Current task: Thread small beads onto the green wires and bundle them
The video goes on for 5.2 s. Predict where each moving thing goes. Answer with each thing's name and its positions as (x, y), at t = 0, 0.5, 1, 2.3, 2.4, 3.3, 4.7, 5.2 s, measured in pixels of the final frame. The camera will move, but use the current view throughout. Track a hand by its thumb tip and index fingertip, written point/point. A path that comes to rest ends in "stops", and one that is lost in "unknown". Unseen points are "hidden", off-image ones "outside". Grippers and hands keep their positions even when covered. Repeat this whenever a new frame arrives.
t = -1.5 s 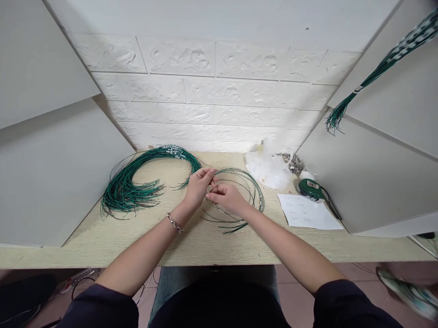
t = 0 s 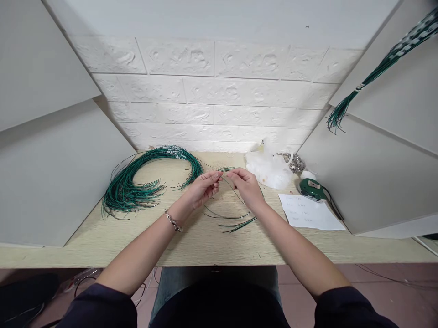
thin green wire with beads: (241, 216) (241, 217) (241, 217) (242, 217) (242, 217) (241, 218) (253, 179) (316, 209)
left hand: (219, 176)/(221, 175) (222, 181)/(223, 179) (223, 181)/(223, 179) (222, 178)/(222, 178) (221, 177)/(222, 177) (210, 167)/(210, 168) (236, 199)/(238, 198) (236, 199)/(238, 201)
right hand: (228, 174)/(227, 178) (230, 184)/(231, 188) (229, 184)/(231, 189) (225, 181)/(226, 186) (223, 180)/(224, 185) (224, 184)/(222, 190) (294, 167)/(279, 172) unknown

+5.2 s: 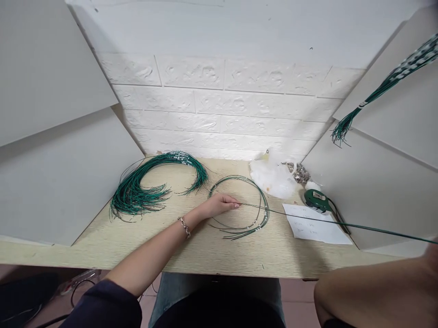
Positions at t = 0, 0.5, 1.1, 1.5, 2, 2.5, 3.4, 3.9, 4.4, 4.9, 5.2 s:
thin green wire with beads: (322, 220) (372, 126) (263, 162) (258, 158) (260, 165) (286, 149) (259, 133) (169, 151) (167, 151) hidden hidden
left hand: (241, 207)/(243, 208) (226, 170)/(251, 182) (228, 166)/(229, 175) (220, 163)/(215, 175) (255, 164)/(250, 177) (267, 154)/(266, 156) (187, 144)/(185, 152) (125, 156)/(126, 160) (136, 165)/(136, 166) (136, 167)/(138, 168) (135, 162)/(134, 153)

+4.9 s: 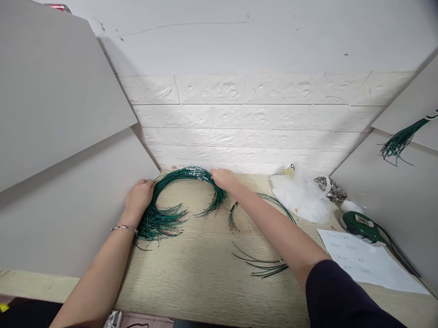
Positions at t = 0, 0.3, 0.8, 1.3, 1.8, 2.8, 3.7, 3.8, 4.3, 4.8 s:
thin green wire with beads: (326, 257) (326, 257) (326, 257) (323, 257) (289, 232) (287, 224) (287, 224) (286, 224) (286, 225) (288, 227)
left hand: (154, 184)/(155, 185) (153, 180)/(153, 170) (295, 267)/(284, 255) (278, 256)/(276, 263) (261, 226)/(256, 230) (256, 197)/(256, 200) (256, 199)/(255, 206) (250, 195)/(249, 200) (242, 190)/(242, 195) (259, 205)/(255, 214)
right hand: (212, 176)/(213, 176) (216, 171)/(218, 171) (288, 190)/(281, 187) (279, 203)/(271, 201) (275, 210)/(269, 219) (262, 218)/(252, 216) (259, 221)/(258, 228) (258, 221)/(257, 229) (255, 223)/(256, 231) (261, 217)/(259, 225)

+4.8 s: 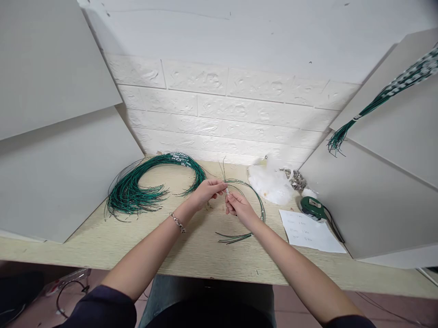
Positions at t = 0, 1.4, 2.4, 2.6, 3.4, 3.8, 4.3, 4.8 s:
thin green wire with beads: (239, 192) (244, 199) (247, 219) (247, 220) (247, 220) (247, 225) stops
left hand: (228, 185)/(225, 193) (207, 168)/(205, 171) (217, 172)/(216, 179) (218, 173)/(217, 180) (218, 173)/(218, 180) (229, 184)/(229, 186) stops
right hand: (227, 193)/(227, 202) (217, 207)/(223, 216) (279, 193)/(276, 192) (279, 192)/(277, 191) (281, 188)/(278, 189) (249, 183)/(245, 185) (238, 191)/(234, 191) (237, 190)/(235, 189)

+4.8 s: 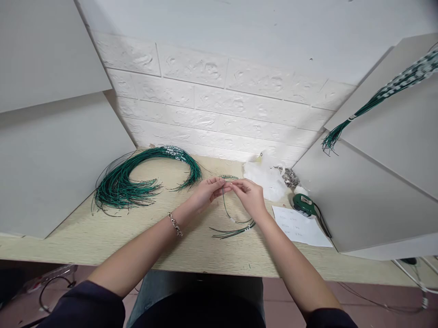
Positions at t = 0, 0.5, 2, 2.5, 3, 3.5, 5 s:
thin green wire with beads: (240, 222) (234, 225) (232, 225) (231, 224) (230, 225) (230, 225) (233, 222)
left hand: (227, 180)/(226, 184) (232, 189)/(232, 194) (230, 189)/(229, 194) (230, 188)/(229, 193) (228, 189)/(228, 195) (231, 189)/(231, 195) (229, 183)/(231, 183)

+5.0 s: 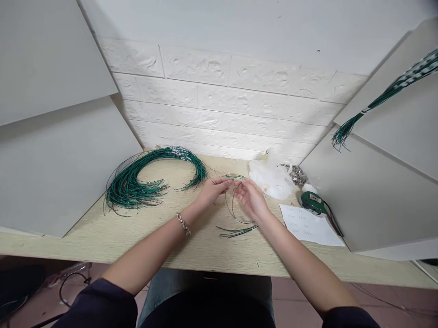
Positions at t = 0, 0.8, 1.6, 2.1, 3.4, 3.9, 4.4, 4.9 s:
thin green wire with beads: (240, 220) (243, 222) (243, 223) (243, 222) (240, 221) (240, 221) (239, 221) (233, 212)
left hand: (235, 182)/(237, 182) (235, 185)/(234, 187) (235, 185)/(235, 187) (234, 185)/(236, 186) (235, 183)/(235, 186) (235, 184)/(236, 187) (232, 183)/(231, 186) (215, 168)/(215, 170)
right hand: (241, 180)/(243, 183) (235, 187)/(236, 193) (235, 185)/(236, 190) (236, 185)/(236, 190) (234, 187)/(236, 181) (236, 184)/(231, 185) (230, 191)/(229, 191) (223, 199)/(221, 201)

